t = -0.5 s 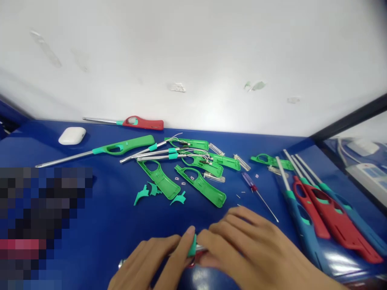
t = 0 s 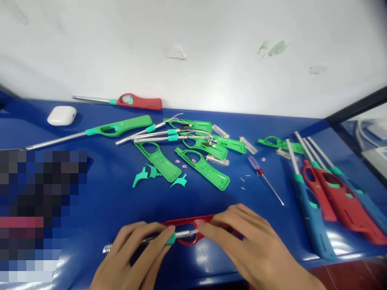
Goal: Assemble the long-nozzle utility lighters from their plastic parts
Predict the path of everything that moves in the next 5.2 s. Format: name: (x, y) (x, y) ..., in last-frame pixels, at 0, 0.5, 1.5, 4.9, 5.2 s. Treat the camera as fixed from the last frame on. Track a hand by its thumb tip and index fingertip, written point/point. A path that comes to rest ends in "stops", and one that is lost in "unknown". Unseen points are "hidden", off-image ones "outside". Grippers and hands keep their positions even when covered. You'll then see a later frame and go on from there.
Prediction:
red lighter shell half: (203, 226) (191, 230) (193, 231) (210, 239) (210, 236)
metal nozzle with teal collar and wires: (154, 233) (138, 236) (134, 236) hidden (135, 240)
teal plastic trigger: (180, 181) (180, 181) (180, 181) (197, 234) (198, 232)
right hand: (223, 236)/(201, 232) (192, 231)/(178, 226) (195, 226)/(177, 221) (204, 240)/(196, 228) (202, 235)/(196, 228)

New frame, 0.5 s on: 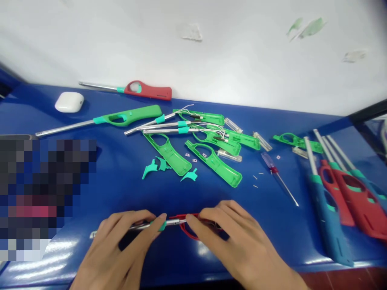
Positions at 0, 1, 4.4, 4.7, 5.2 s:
red lighter shell half: (200, 225) (200, 225) (220, 233) (220, 229) (221, 227)
teal plastic trigger: (190, 176) (190, 176) (209, 231) stops
left hand: (138, 249)/(163, 230) (160, 224)/(177, 220) unknown
right hand: (205, 227)/(189, 220) (207, 222)/(188, 216) (217, 237)/(208, 224) (214, 232)/(208, 224) (219, 229)/(211, 220)

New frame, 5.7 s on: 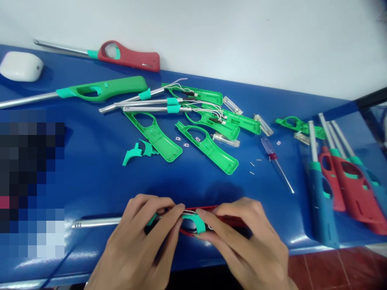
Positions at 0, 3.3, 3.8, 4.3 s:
red lighter shell half: (210, 217) (202, 220) (204, 220) (208, 215)
right hand: (210, 223)/(201, 214) (234, 242)/(211, 233) (246, 239)/(215, 241) (232, 230)/(222, 230)

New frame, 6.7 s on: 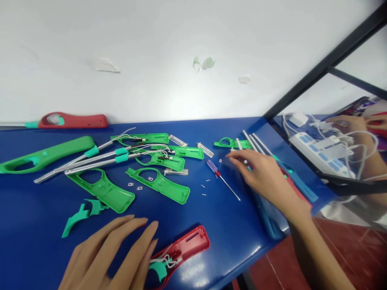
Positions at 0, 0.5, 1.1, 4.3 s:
small clear gas tank: (237, 155) (239, 152) (244, 147) (180, 230)
tiny pink valve lever: (139, 188) (139, 188) hidden (172, 229)
right hand: (232, 160)/(228, 158) (230, 156)/(231, 151) (240, 150)/(240, 146) (179, 235)/(171, 224)

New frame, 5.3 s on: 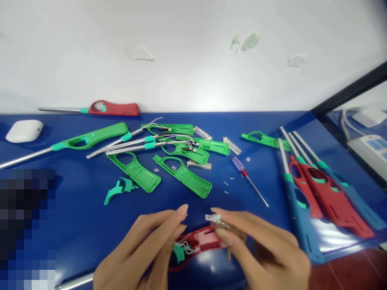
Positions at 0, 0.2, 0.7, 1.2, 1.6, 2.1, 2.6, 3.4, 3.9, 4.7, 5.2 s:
red lighter shell half: (195, 243) (195, 244) (200, 242) (195, 245) (195, 245) (194, 246) (195, 247) (195, 246) (194, 249) (191, 251) (191, 269)
metal nozzle with teal collar and wires: (92, 277) (100, 275) (112, 255) (109, 254) (110, 253) (110, 254) (110, 256) (110, 255) (106, 260) (102, 263) (95, 275)
small clear gas tank: (227, 226) (233, 231) (217, 234) (204, 239) (202, 240) (202, 241) (200, 241) (210, 240) (208, 244) (205, 245) hidden
tiny pink valve lever: (209, 217) (215, 227) (201, 228) (192, 233) hidden hidden hidden hidden hidden hidden hidden
left hand: (166, 230)/(181, 216) (176, 238)/(185, 225) (172, 243)/(189, 238) (171, 244)/(190, 237) (170, 247)/(189, 239) (169, 245)/(189, 238) (169, 247)/(189, 241) (169, 249)/(182, 235) (177, 274)/(189, 257) (167, 267)/(192, 254) (179, 274)/(188, 267)
right hand: (217, 227)/(214, 216) (225, 230)/(218, 226) (211, 235)/(204, 226) (205, 237)/(194, 234) (203, 238)/(192, 235) (203, 239)/(192, 234) (200, 242)/(191, 236) (205, 244)/(195, 235) (205, 244)/(196, 234) (206, 247)/(196, 238) unknown

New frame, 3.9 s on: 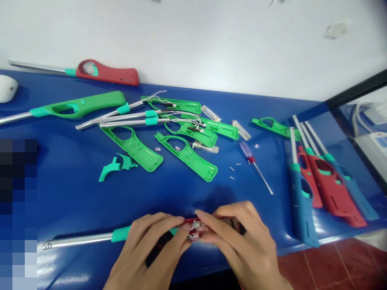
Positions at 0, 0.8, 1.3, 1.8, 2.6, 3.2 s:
red lighter shell half: (197, 230) (193, 232) (193, 248) (192, 248) (196, 234) (196, 233)
metal nozzle with teal collar and wires: (101, 238) (97, 240) (89, 251) (88, 251) (101, 238) (101, 237)
left hand: (179, 252)/(190, 236) (167, 245)/(194, 234) (181, 252)/(190, 245) (177, 255)/(190, 247) (169, 266)/(195, 242) (170, 268)/(196, 241)

